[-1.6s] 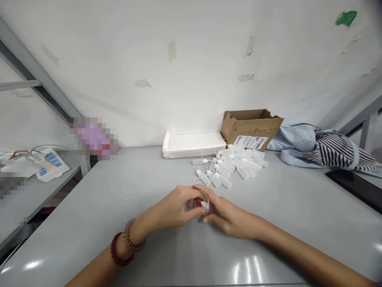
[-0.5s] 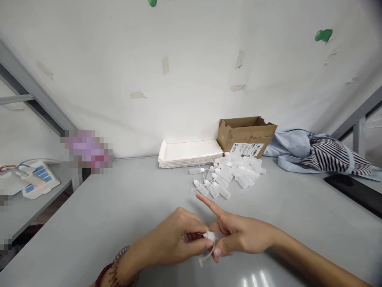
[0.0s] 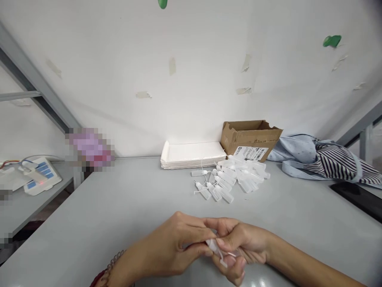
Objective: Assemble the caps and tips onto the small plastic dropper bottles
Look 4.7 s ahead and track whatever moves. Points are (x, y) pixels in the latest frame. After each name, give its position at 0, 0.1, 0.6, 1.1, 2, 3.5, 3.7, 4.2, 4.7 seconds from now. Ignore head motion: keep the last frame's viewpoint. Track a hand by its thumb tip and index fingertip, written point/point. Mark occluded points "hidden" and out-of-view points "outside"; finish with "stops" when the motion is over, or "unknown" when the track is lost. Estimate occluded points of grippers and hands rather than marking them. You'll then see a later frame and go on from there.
small plastic dropper bottle: (214, 245) (214, 241) (220, 192) (217, 204) (216, 218) (221, 230) (221, 229) (223, 224) (223, 234)
left hand: (213, 246)/(219, 264) (211, 239)/(219, 249) (203, 212)/(206, 196) (197, 198)/(199, 198) (206, 213)/(206, 214) (207, 226)/(211, 228) (206, 225)/(211, 228) (207, 219)/(209, 226) (211, 230)/(209, 237)
right hand: (219, 249)/(195, 233) (215, 239)/(198, 231) (218, 193)/(213, 192) (214, 205)/(208, 203) (214, 217)/(208, 222) (218, 210)/(208, 213) (218, 211)/(209, 213) (221, 206)/(213, 204) (223, 216)/(212, 212)

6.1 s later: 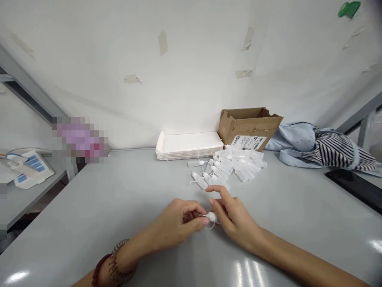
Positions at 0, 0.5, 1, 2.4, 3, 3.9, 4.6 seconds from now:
small plastic dropper bottle: (213, 217) (170, 180) (178, 170) stops
small plastic dropper bottle: (195, 163) (195, 163) (195, 163) (221, 188) (218, 204) (217, 208) (216, 209)
left hand: (208, 220)/(208, 224) (162, 172)/(159, 183) (184, 162)/(183, 166) (194, 185)/(199, 182) (206, 202)/(212, 206) (203, 200)/(210, 210) (203, 200)/(208, 212)
right hand: (212, 199)/(205, 193) (215, 191)/(211, 184) (216, 195)/(211, 189) (217, 190)/(213, 198) (215, 204)/(214, 213) (214, 209)/(211, 219) (213, 210)/(212, 221)

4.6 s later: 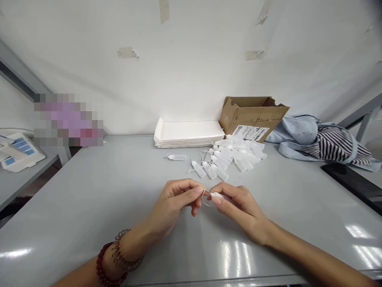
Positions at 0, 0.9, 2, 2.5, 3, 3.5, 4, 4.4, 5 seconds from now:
small plastic dropper bottle: (217, 196) (216, 198) (218, 190) (219, 187) (220, 186) (219, 188) stops
left hand: (204, 187)/(208, 199) (202, 194)/(208, 202) (199, 197)/(215, 182) (202, 198)/(214, 179) (203, 205)/(217, 179) (202, 201)/(212, 179) (201, 206)/(213, 184) (200, 205)/(213, 183) (202, 210)/(213, 185)
right hand: (213, 197)/(211, 208) (212, 200)/(210, 210) (217, 190)/(205, 192) (219, 188)/(207, 192) (219, 188)/(207, 191) (217, 188)/(207, 192) (217, 190)/(208, 193) stops

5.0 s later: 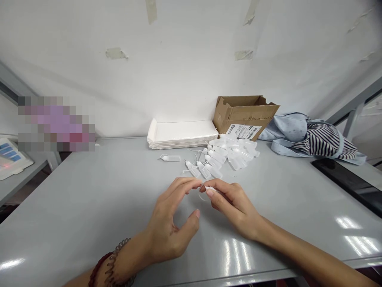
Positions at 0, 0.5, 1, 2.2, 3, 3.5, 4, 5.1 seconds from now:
small plastic dropper bottle: (211, 190) (210, 191) (207, 192) (207, 188) (174, 165) (175, 165) (168, 162) (168, 162)
small plastic dropper bottle: (193, 169) (193, 169) (193, 169) (193, 169) (193, 169) (191, 167) (199, 168) (198, 177)
left hand: (195, 210)/(205, 185) (194, 211)/(206, 186) (193, 190)/(201, 185) (194, 193)/(204, 183) (164, 162)/(166, 164) (172, 166)/(175, 160) (187, 177)/(190, 163) (183, 176)/(188, 174)
right hand: (208, 191)/(199, 195) (207, 191)/(199, 197) (206, 189)/(201, 199) (204, 186)/(201, 197) (196, 178)/(191, 175) (192, 177)/(188, 174) (209, 169)/(208, 170) (209, 174)/(201, 172)

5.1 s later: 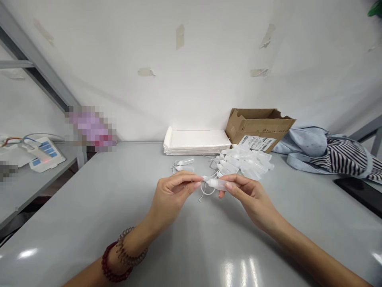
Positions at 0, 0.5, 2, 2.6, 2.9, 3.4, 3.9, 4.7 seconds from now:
small plastic dropper bottle: (217, 184) (217, 184) (220, 190) (221, 182) (220, 185) (217, 189) (217, 189) (188, 179)
left hand: (200, 182)/(204, 181) (200, 182)/(202, 178) (200, 187)/(202, 187) (185, 172)/(187, 156) (191, 186)/(197, 163) (198, 194)/(209, 174) (201, 196)/(210, 175) (190, 181)/(188, 178)
right hand: (225, 183)/(215, 180) (224, 184)/(217, 184) (224, 193)/(213, 189) (225, 182)/(213, 176) (223, 188)/(210, 179) (223, 192)/(207, 191) (223, 192)/(209, 192) (218, 188)/(208, 183)

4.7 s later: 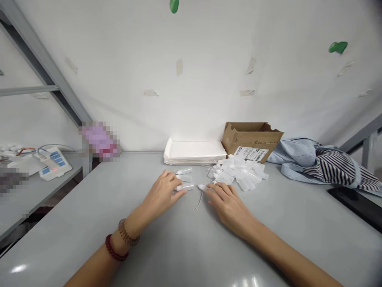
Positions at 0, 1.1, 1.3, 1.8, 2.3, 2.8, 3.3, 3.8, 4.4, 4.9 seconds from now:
small plastic dropper bottle: (205, 188) (216, 191) (218, 190) (213, 194) (212, 196) (212, 196) (210, 196) (210, 197) (214, 195) (217, 198)
left hand: (187, 190)/(185, 187) (215, 212)/(213, 228) (202, 197)/(202, 209) (196, 193)/(203, 194) (196, 192)/(204, 196) (197, 192)/(205, 196) (196, 192)/(204, 197) (196, 195)/(203, 201) (199, 199)/(205, 209) (200, 202)/(208, 206)
right hand: (214, 197)/(205, 192) (220, 192)/(215, 187) (221, 192)/(215, 186) (220, 197)/(211, 191) (219, 200)/(210, 193) (220, 201)/(210, 191) (219, 203)/(208, 189) (220, 203)/(206, 191) (222, 201)/(211, 190) (226, 204)/(214, 193)

